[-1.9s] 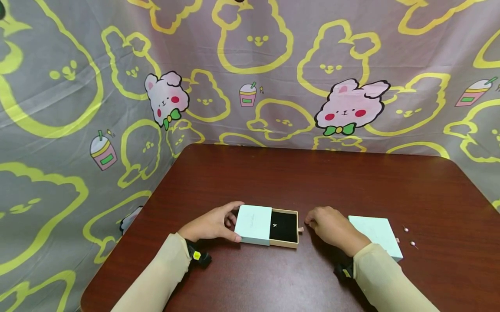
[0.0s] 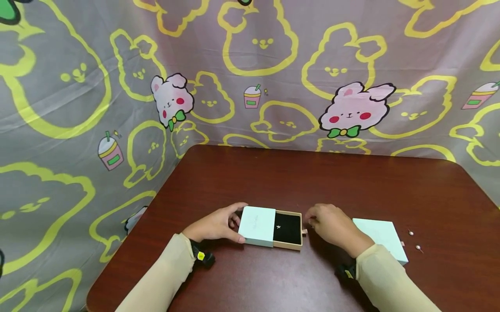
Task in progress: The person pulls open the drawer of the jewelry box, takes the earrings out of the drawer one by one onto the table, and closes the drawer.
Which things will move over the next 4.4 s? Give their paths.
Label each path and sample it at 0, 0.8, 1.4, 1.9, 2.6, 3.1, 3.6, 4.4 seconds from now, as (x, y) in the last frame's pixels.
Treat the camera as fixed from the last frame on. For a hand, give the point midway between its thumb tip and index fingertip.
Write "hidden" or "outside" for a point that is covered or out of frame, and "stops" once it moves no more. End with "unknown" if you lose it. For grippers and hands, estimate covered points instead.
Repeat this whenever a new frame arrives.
right hand: (308, 222) (296, 221) (284, 223) (279, 225) (275, 228) (275, 232) stops

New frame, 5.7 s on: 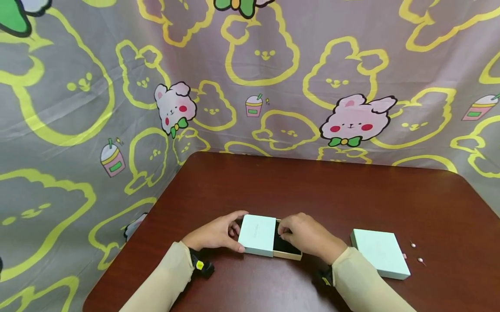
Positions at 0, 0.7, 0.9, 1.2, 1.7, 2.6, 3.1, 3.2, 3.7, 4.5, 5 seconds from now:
small silver stud earring: (280, 236) (287, 239) (288, 239) (294, 238) (301, 239) hidden hidden hidden hidden hidden hidden
right hand: (280, 239) (287, 242) (289, 242) (294, 241) (302, 240) (304, 241) (305, 243) (305, 243) (308, 240) (316, 245) (316, 248)

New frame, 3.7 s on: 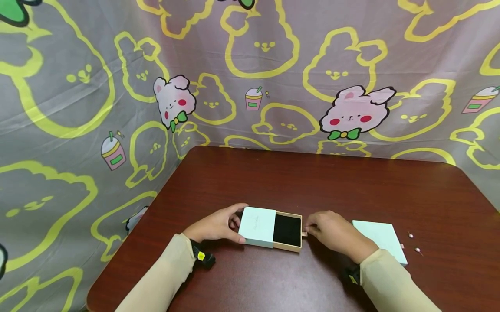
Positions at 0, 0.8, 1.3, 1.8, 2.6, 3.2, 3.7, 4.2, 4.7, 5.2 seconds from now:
right hand: (307, 232) (316, 237) (316, 240) (317, 242) (318, 242) (321, 236) (312, 232) (305, 230) stops

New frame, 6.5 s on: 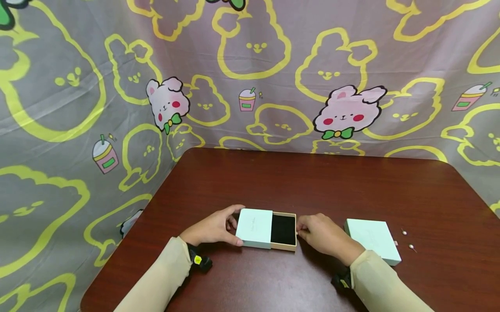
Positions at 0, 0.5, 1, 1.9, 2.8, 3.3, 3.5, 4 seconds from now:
mint jewelry box with sliding drawer: (264, 229) (264, 229) (266, 229) (268, 230) (271, 230) stops
left hand: (244, 225) (245, 225) (247, 226) (250, 225) (255, 225) (258, 225) stops

